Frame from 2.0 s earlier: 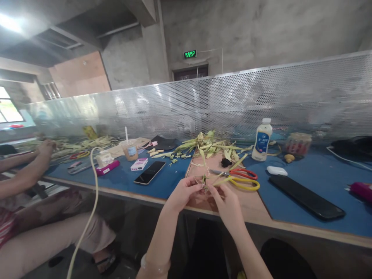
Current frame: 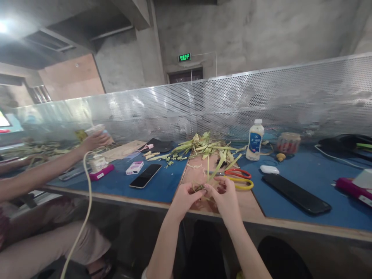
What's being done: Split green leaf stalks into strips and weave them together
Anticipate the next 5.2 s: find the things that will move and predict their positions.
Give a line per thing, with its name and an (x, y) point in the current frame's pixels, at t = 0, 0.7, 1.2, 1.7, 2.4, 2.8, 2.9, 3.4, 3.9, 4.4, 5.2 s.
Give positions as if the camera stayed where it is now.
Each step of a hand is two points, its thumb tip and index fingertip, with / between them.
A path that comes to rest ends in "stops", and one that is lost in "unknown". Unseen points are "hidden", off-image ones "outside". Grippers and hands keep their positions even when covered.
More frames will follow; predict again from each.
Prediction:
left hand: (206, 190)/(208, 191) (208, 191)/(209, 193) (208, 192)/(209, 194) (208, 191)/(209, 192) (207, 192)/(206, 183) (209, 193)/(210, 183) (210, 193)/(211, 187) (205, 188)/(206, 185) (207, 190)/(209, 187) (198, 181)/(205, 188) (193, 180)/(194, 186)
right hand: (208, 185)/(214, 180) (217, 180)/(217, 176) (224, 184)/(221, 179) (216, 191)/(218, 198) (213, 187)/(218, 198) (208, 185)/(214, 194) (208, 184)/(214, 193) (221, 185)/(218, 170) (216, 182)/(212, 169) (219, 181)/(213, 172) (220, 184)/(220, 170)

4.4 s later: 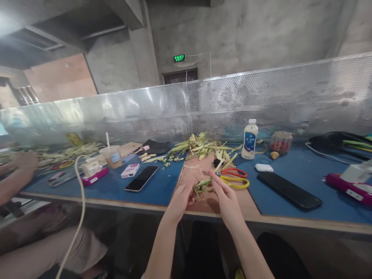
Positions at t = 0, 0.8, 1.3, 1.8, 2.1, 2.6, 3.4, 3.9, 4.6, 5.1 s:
woven green leaf strip piece: (201, 187) (202, 185) (202, 175) (199, 151) (199, 152) (202, 153) (201, 152) (199, 154) (201, 151) (201, 155)
left hand: (195, 182)/(202, 189) (190, 181)/(192, 187) (183, 168)/(185, 174) (188, 150)/(191, 151) (195, 150)/(194, 149) (199, 153)/(201, 158) (200, 155)/(199, 156) (200, 156)/(195, 153) (198, 155)/(198, 151) (203, 159)/(203, 156)
right hand: (215, 181)/(210, 172) (217, 184)/(217, 171) (219, 175)/(221, 156) (209, 155)/(206, 137) (207, 159)/(205, 141) (212, 156)/(209, 140) (204, 161)/(207, 145) (199, 167)/(204, 147) (207, 155)/(206, 146) (204, 155)/(204, 157)

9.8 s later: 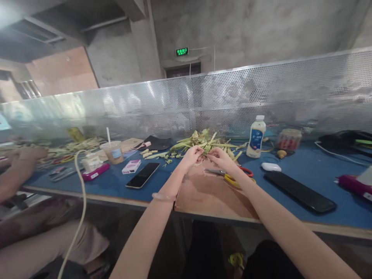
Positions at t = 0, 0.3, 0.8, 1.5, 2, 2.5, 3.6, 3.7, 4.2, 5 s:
left hand: (205, 151)/(203, 154) (204, 151)/(203, 153) (203, 151)/(203, 153) (210, 155)/(209, 156) (210, 157)/(209, 159) (209, 157)/(209, 158) (207, 155)/(207, 150) (208, 155)/(207, 146) (208, 156)/(208, 142) (208, 157)/(208, 146)

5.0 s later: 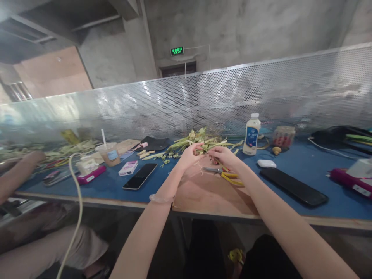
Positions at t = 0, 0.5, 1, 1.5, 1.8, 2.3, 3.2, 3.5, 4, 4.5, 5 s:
left hand: (205, 156)/(204, 145) (203, 153)/(204, 148) (200, 150)/(202, 145) (199, 150)/(202, 143) (199, 151)/(202, 143) (198, 151)/(204, 146) (202, 152)/(204, 150) (202, 154)/(204, 151) stops
right hand: (209, 153)/(209, 155) (205, 155)/(206, 153) (206, 153)/(209, 150) (210, 148)/(211, 146) (208, 151)/(206, 148) (208, 151)/(206, 150) stops

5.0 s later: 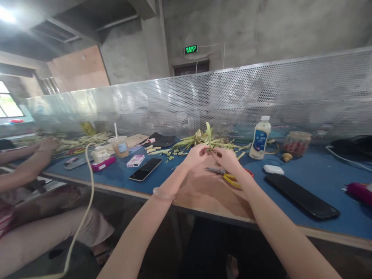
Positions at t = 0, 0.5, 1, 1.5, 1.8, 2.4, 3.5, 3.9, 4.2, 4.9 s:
left hand: (207, 155)/(210, 150) (207, 152)/(210, 149) (213, 157)/(214, 155) (213, 157)/(216, 155) (209, 155)/(209, 153) (209, 152)/(210, 153) (214, 152)/(214, 153) (214, 152)/(214, 149) (209, 144)/(212, 148) (207, 143)/(208, 142)
right hand: (212, 154)/(211, 152) (213, 150)/(214, 158) (213, 148)/(213, 150) (215, 148)/(214, 150) (211, 155)/(211, 155) (213, 151)/(213, 151) (216, 148)/(213, 146) (217, 147)/(212, 142) (217, 149)/(212, 145) (214, 149)/(214, 152)

